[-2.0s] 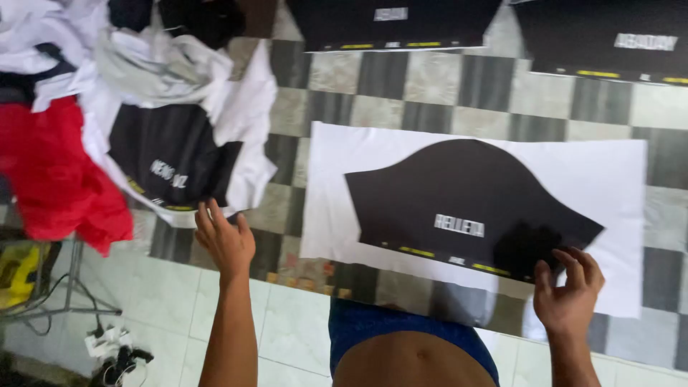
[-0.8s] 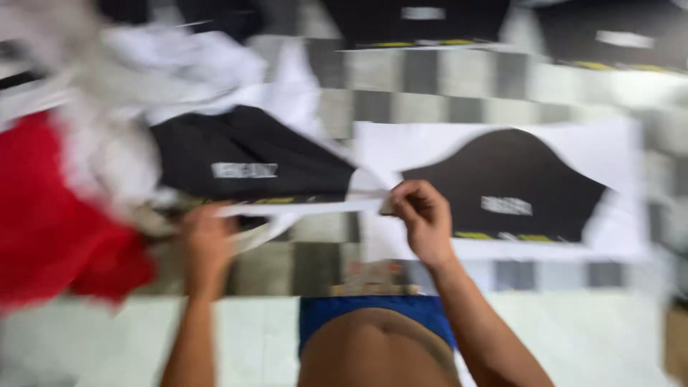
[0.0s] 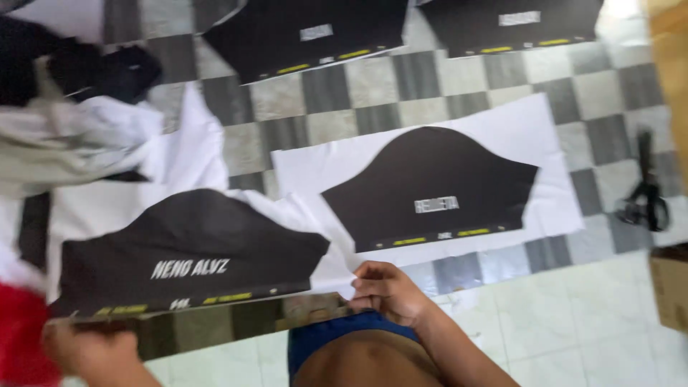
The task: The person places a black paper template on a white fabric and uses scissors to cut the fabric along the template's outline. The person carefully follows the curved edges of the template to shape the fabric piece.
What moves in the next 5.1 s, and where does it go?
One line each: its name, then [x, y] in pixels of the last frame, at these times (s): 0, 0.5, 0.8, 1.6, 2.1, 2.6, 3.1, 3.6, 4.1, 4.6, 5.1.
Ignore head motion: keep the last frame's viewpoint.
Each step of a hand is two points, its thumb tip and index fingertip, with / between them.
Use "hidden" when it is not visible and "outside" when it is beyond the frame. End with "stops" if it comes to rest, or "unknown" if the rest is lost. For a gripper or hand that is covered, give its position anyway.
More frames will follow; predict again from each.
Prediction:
white fabric with black NENG ALVZ sleeve print: [193, 247] [361, 234] [452, 174] [448, 180] [451, 185] [449, 187] [443, 185] [448, 181] stops
left hand: [88, 329]/[71, 319] [156, 237]/[137, 256] [235, 173]/[223, 166] [325, 238]/[318, 235] [324, 255]/[315, 247] [329, 264]/[314, 256] [311, 263]/[306, 267] [294, 202]/[294, 200] [302, 174]/[299, 168] stops
right hand: [362, 281]/[363, 277] [576, 204]/[582, 202] [645, 129]/[672, 113] [560, 213]/[568, 209] [571, 219]/[570, 207] [572, 222]/[570, 209] [563, 211]/[562, 214] [554, 153]/[556, 148] [554, 150]/[553, 152] [556, 149]/[554, 152] [551, 153]/[553, 152]

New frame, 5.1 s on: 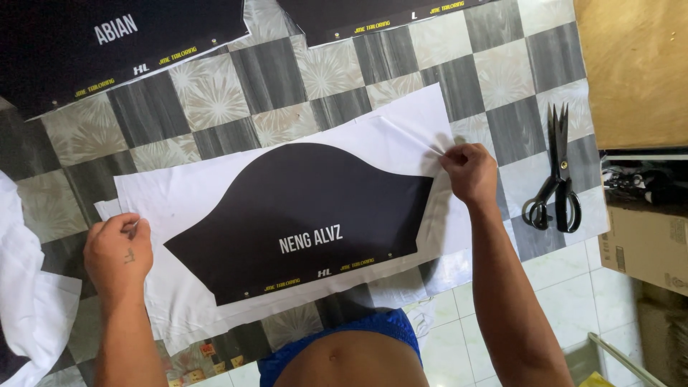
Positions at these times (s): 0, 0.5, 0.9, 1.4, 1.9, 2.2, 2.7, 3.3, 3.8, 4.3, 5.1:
left hand: [140, 224]/[136, 217] [139, 223]/[135, 217] [138, 223]/[135, 218] [159, 226]/[142, 215] [159, 226]/[142, 215] [159, 226]/[141, 214] [159, 226]/[141, 214] [159, 225]/[142, 214] [162, 290]/[134, 277] [164, 326]/[152, 318] [183, 307]/[169, 292]
right hand: [444, 160]/[446, 158] [444, 158]/[444, 154] [446, 156]/[446, 154] [436, 146]/[441, 138] [437, 150]/[442, 148] [434, 156]/[433, 151] [409, 152]/[412, 150] [434, 131]/[445, 117] [447, 206]/[458, 192] [454, 244]/[462, 227] [456, 203]/[462, 190]

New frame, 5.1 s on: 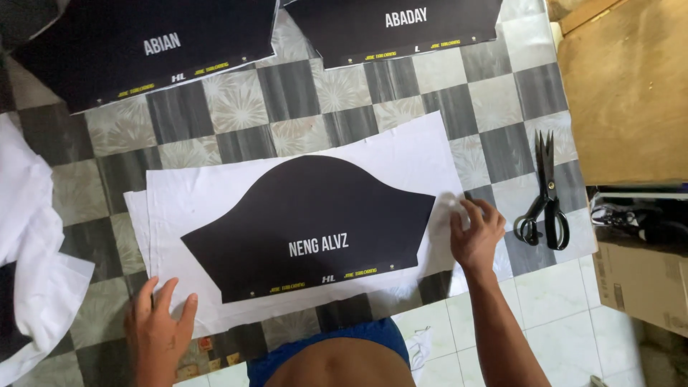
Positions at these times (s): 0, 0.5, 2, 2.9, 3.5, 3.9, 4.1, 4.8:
black tailor's scissors: [546, 195] [546, 195] [546, 195] [546, 195] [546, 195] [546, 195] [546, 195] [495, 254]
left hand: [192, 298]/[179, 283] [188, 290]/[172, 273] [186, 291]/[175, 275] [186, 290]/[175, 275] [192, 302]/[173, 286] [194, 305]/[174, 287] [188, 316]/[167, 299] [178, 325]/[167, 312]
right hand: [456, 214]/[461, 202] [448, 197]/[452, 192] [446, 174]/[450, 173] [450, 174]/[453, 169] [457, 234]/[462, 221] [453, 240]/[455, 224] [506, 235]/[522, 221] unknown

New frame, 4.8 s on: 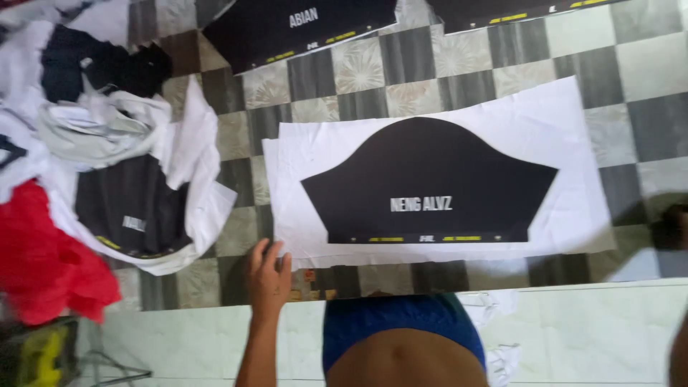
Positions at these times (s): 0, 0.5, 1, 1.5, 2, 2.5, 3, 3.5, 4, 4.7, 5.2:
white fabric with black NENG ALVZ sleeve print: [424, 183] [424, 183] [424, 183] [413, 189] [406, 192] [398, 193] [388, 196] [377, 198] [381, 198] [395, 193] [395, 191]
black tailor's scissors: [635, 239] [565, 285] [334, 353] [308, 315] [305, 310] [302, 299] [304, 300] [298, 302] [307, 301] [323, 286] [317, 278]
left hand: [289, 256]/[282, 243] [274, 255]/[275, 248] [266, 260]/[267, 259] [266, 261]/[266, 259] [266, 261]/[267, 258] [267, 260]/[267, 259] [265, 260]/[266, 259] [269, 264]/[269, 259] [297, 254]/[299, 252] [304, 259]/[303, 255] [303, 258]/[301, 256]

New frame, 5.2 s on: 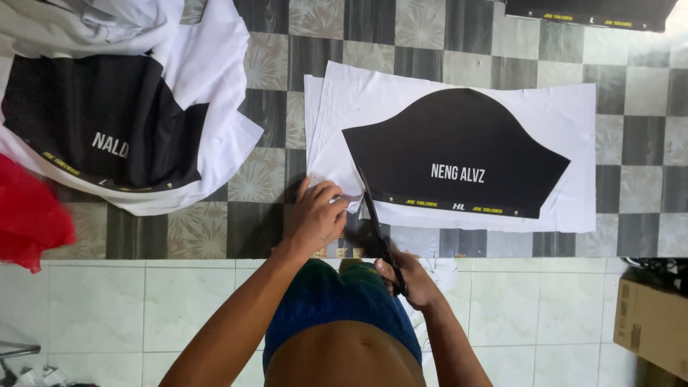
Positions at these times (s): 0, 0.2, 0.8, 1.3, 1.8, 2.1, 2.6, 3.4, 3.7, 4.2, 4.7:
black tailor's scissors: [378, 230] [379, 230] [380, 215] [373, 202] [365, 186] [360, 172] [347, 146] [326, 151] [399, 249] [542, 305] [538, 274]
white fabric offcut strip: hidden hidden hidden hidden hidden hidden [319, 145] [312, 218] hidden hidden hidden
left hand: [345, 211]/[344, 209] [345, 211]/[346, 208] [344, 211]/[346, 207] [344, 208]/[343, 208] [343, 211]/[341, 209] [343, 212]/[342, 208] [340, 214]/[341, 208] [331, 274]/[334, 269] [366, 254]/[368, 239] [415, 240]/[415, 215] [416, 236]/[417, 208]
right hand: [369, 258]/[379, 271] [373, 263]/[384, 273] [374, 239]/[383, 254] [365, 221]/[375, 236] [359, 206]/[368, 219] [355, 193]/[366, 204] [342, 163]/[355, 178] [314, 161]/[332, 175] [397, 286]/[385, 285] [543, 332]/[526, 341] [533, 293]/[524, 308]

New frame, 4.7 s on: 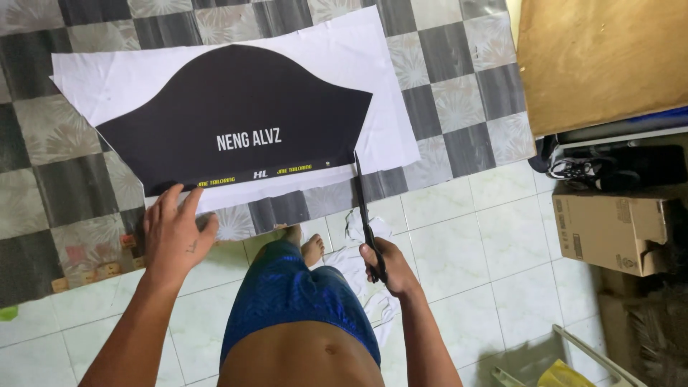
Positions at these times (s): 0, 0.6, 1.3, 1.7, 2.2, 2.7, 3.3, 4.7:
black tailor's scissors: [365, 221] [366, 221] [366, 217] [366, 217] [362, 219] [336, 203] [333, 194] [352, 159]
left hand: [213, 219]/[200, 189] [212, 219]/[199, 189] [213, 217]/[199, 188] [212, 217]/[200, 188] [212, 216]/[199, 187] [197, 222]/[202, 192] stops
right hand: [358, 243]/[363, 260] [356, 244]/[364, 259] [357, 241]/[366, 256] [356, 241]/[367, 255] [354, 241]/[357, 260] [323, 216]/[322, 239] [318, 206]/[320, 234] [339, 169]/[336, 198]

